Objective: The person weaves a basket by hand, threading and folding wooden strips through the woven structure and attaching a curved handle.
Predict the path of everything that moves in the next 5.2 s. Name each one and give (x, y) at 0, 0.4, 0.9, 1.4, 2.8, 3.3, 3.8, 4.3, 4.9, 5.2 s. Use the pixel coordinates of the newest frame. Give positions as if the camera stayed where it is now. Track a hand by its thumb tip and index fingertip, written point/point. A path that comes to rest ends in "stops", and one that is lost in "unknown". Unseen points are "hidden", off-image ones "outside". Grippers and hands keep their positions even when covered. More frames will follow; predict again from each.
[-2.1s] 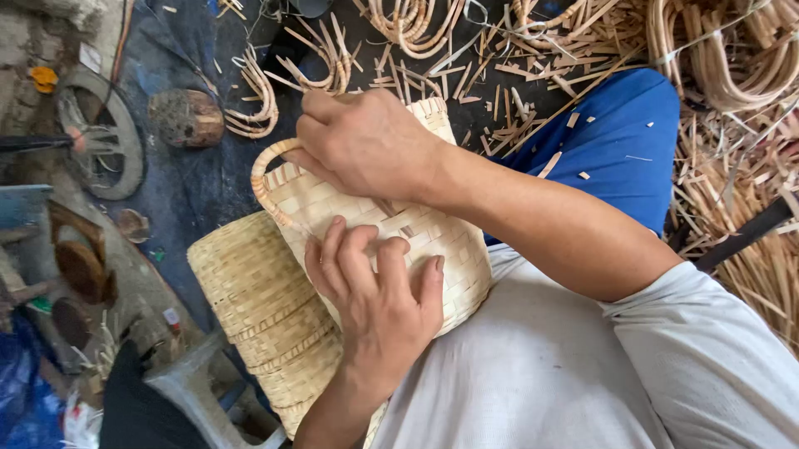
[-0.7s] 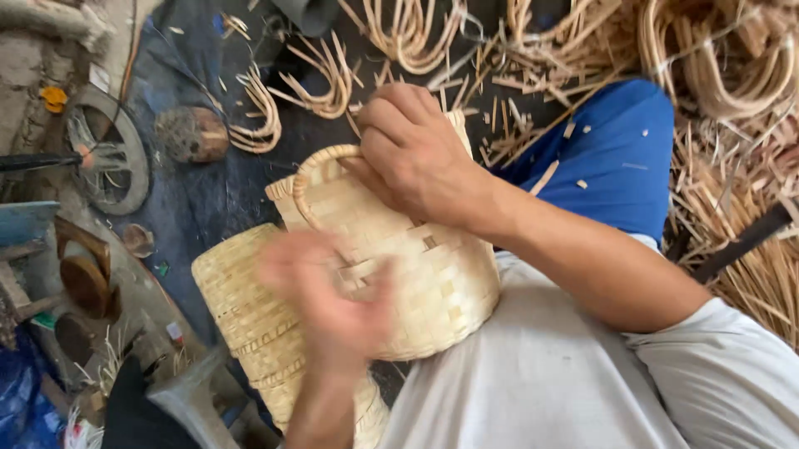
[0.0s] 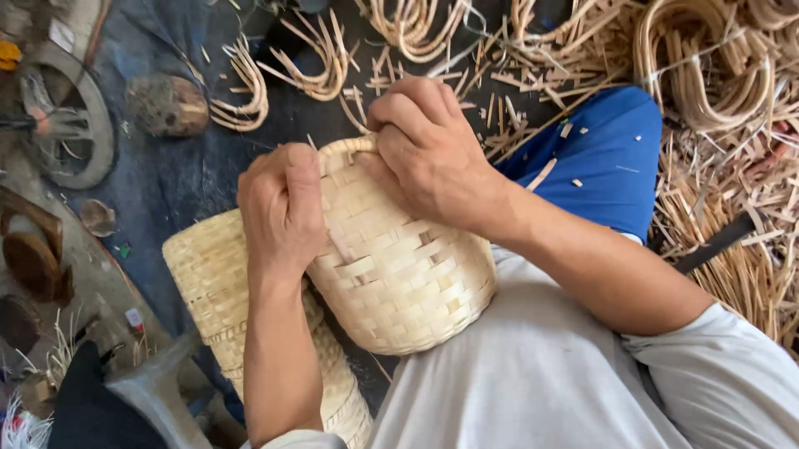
woven bamboo basket: (390, 247) (388, 162) (502, 186) (513, 183) (521, 189) (519, 185) (509, 189) stops
curved rattan handle: (335, 150) (274, 210) (390, 257) (392, 252) (417, 222) (417, 223) (400, 240) (413, 237) (420, 240) (423, 240)
left hand: (300, 138)/(304, 177) (239, 234)/(272, 205) (380, 284)/(360, 215) (392, 283)/(351, 190) (464, 283)/(424, 265) (469, 283)/(421, 271) (432, 240)/(404, 195) (425, 221)/(416, 221) (413, 230)/(418, 227) (414, 229)/(421, 223)
right hand: (364, 161)/(380, 139) (504, 101)/(479, 64) (588, 80)/(534, 67) (605, 85)/(554, 67) (616, 72)/(570, 70) (618, 71)/(569, 71) (619, 103)/(570, 84) (581, 124)/(552, 98) (575, 131)/(547, 104) (578, 133)/(551, 104)

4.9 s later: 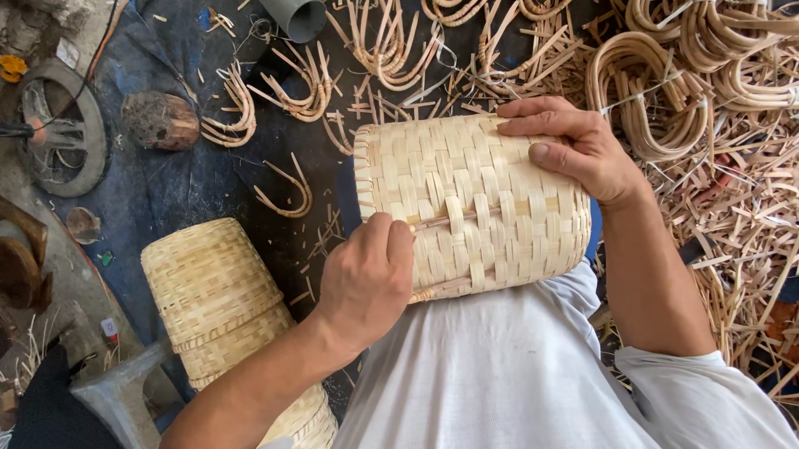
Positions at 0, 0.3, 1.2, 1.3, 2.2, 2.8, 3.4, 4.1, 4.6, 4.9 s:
woven bamboo basket: (472, 206) (475, 207) (482, 194) (482, 189) (482, 206) (458, 192) (471, 201) (467, 195) (432, 202) (385, 214)
curved rattan handle: (397, 259) (400, 259) (399, 250) (400, 241) (392, 235) (357, 215) (372, 234) (366, 227) hidden hidden
left hand: (390, 250)/(395, 247) (391, 249)/(398, 244) (401, 277)/(397, 225) (409, 269)/(409, 232) (397, 265)/(400, 230) (365, 243)/(365, 210) (419, 279)/(411, 263) (412, 277)/(392, 247) (326, 216)/(329, 164) (403, 179)/(388, 122)
right hand: (533, 156)/(508, 132) (535, 158)/(511, 132) (554, 142)/(525, 116) (552, 141)/(526, 117) (557, 137)/(527, 118) (551, 143)/(529, 134) (579, 134)/(538, 130) (588, 140)/(547, 136) (489, 170)/(468, 166) (502, 172)/(489, 162)

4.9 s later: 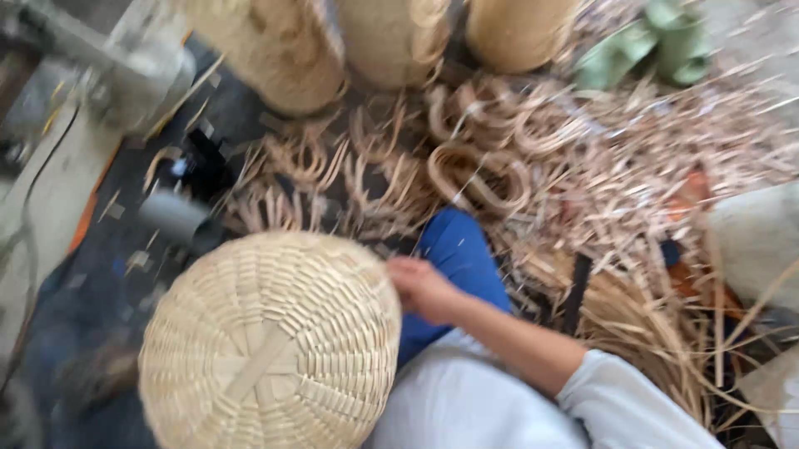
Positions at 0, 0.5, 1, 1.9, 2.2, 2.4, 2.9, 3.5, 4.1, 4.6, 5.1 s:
woven bamboo basket: (268, 349) (264, 325) (228, 374) (214, 394) (211, 408) (206, 430) (221, 394) (250, 396) (265, 358) (278, 340) (274, 371)
curved rattan handle: hidden hidden hidden (343, 257) (348, 251) (340, 256) (410, 205) (444, 195) (431, 207) (403, 223) (241, 289)
left hand: (270, 316)/(251, 279) (191, 346)/(152, 320) outside/(139, 446) outside outside outside outside (117, 442)/(138, 431) (172, 365)/(160, 344) (201, 347)/(193, 333) (226, 350)/(206, 324)
right hand: (385, 271)/(376, 267) (297, 265)/(282, 246) (377, 262)/(382, 261) (364, 269)/(346, 266) (368, 267)/(363, 265) (357, 270)/(354, 269) (407, 234)/(413, 228) (457, 205)/(460, 207) (444, 210)/(439, 209) (405, 217)/(403, 216) (229, 295)/(223, 291)

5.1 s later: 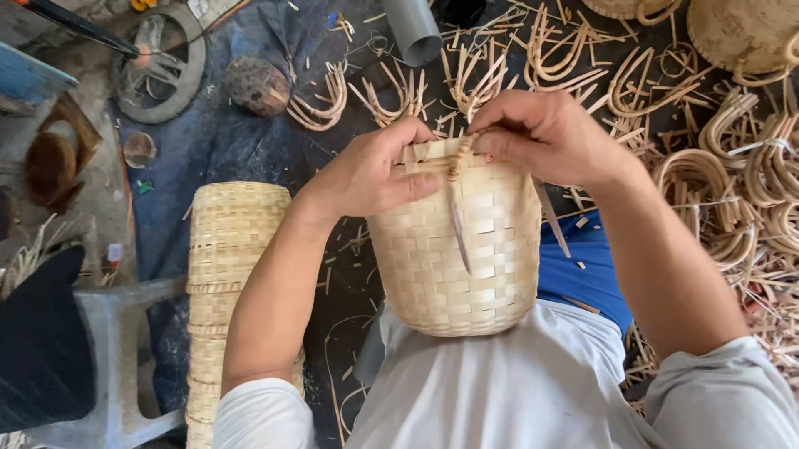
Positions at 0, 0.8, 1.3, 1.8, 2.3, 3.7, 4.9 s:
woven bamboo basket: (456, 237) (455, 241) (481, 232) (488, 233) (493, 235) (488, 224) (481, 223)
curved rattan handle: (481, 143) (476, 151) (529, 156) (530, 161) (527, 162) (526, 159) (553, 133)
left hand: (438, 186)/(430, 148) (449, 197)/(436, 153) (502, 190)/(505, 142) (497, 207)/(497, 141) (486, 256)/(493, 122) (500, 271)/(478, 181) (509, 260)/(461, 226)
right hand: (478, 141)/(474, 133) (484, 149)/(474, 137) (544, 151)/(535, 143) (544, 155)/(536, 146) (541, 158)/(535, 146) (541, 153)/(536, 143) (579, 122)/(566, 134)

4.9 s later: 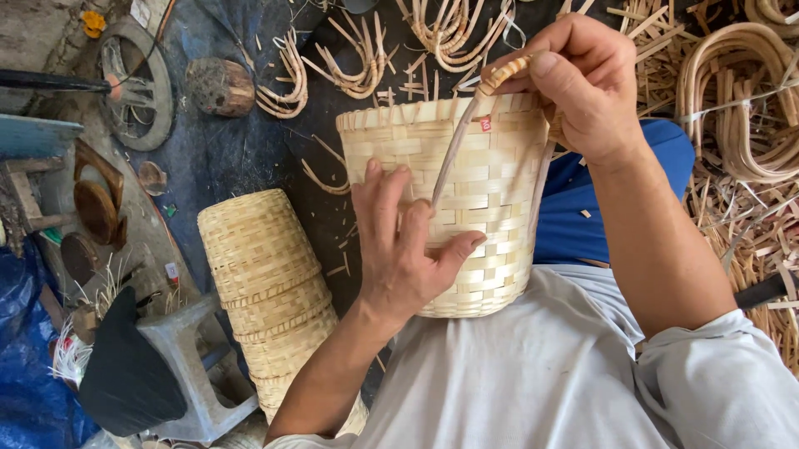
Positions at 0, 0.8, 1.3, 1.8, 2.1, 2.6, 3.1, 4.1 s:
woven bamboo basket: (447, 206) (444, 214) (445, 211) (443, 212) (448, 211) (439, 223) (423, 222) (427, 220)
curved rattan handle: (514, 70) (492, 113) (469, 109) (466, 121) (467, 126) (438, 120) (409, 134) (412, 138)
left hand: (484, 241)/(426, 213) (490, 241)/(433, 217) (486, 260)/(429, 244) (491, 260)/(432, 247) (489, 256)/(435, 238) (402, 146)/(403, 112) (370, 136)/(378, 117) (375, 141)/(384, 116)
right hand: (539, 53)/(529, 68) (505, 111)/(510, 96) (480, 108)/(475, 99) (472, 132)/(473, 121) (471, 139)/(472, 127) (494, 149)/(467, 119) (466, 196)/(452, 157) (456, 202)/(459, 162)

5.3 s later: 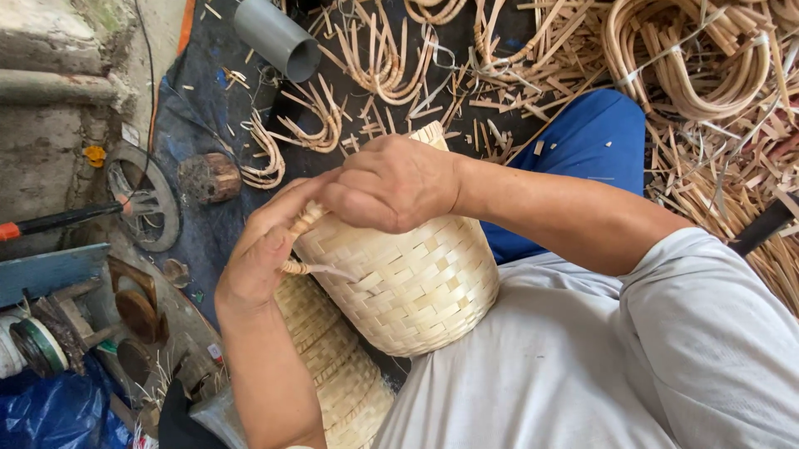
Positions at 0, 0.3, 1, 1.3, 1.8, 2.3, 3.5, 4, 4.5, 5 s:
woven bamboo basket: (393, 247) (393, 241) (411, 243) (393, 171) (457, 193) (473, 194) (481, 197) (484, 187) (485, 201) (502, 199)
curved rattan handle: (306, 222) (323, 198) (361, 167) (284, 189) (369, 248) (381, 259) (391, 262) (402, 249) (395, 254) (391, 234)
left hand: (277, 235)/(334, 176) (294, 206)/(341, 172) (362, 157)/(365, 158) (243, 188)/(270, 173) (358, 261)/(363, 237) (382, 272)/(376, 249) (404, 271)/(384, 234) (412, 278)/(388, 221) (444, 308)/(396, 224) (434, 292)/(401, 254)
right hand: (346, 204)/(330, 187) (361, 193)/(366, 180) (405, 179)/(415, 172) (488, 95)/(454, 66) (499, 124)/(474, 103) (519, 136)/(476, 97) (499, 174)/(462, 116) (500, 155)/(466, 106) (493, 165)/(462, 112) (513, 133)/(480, 98)

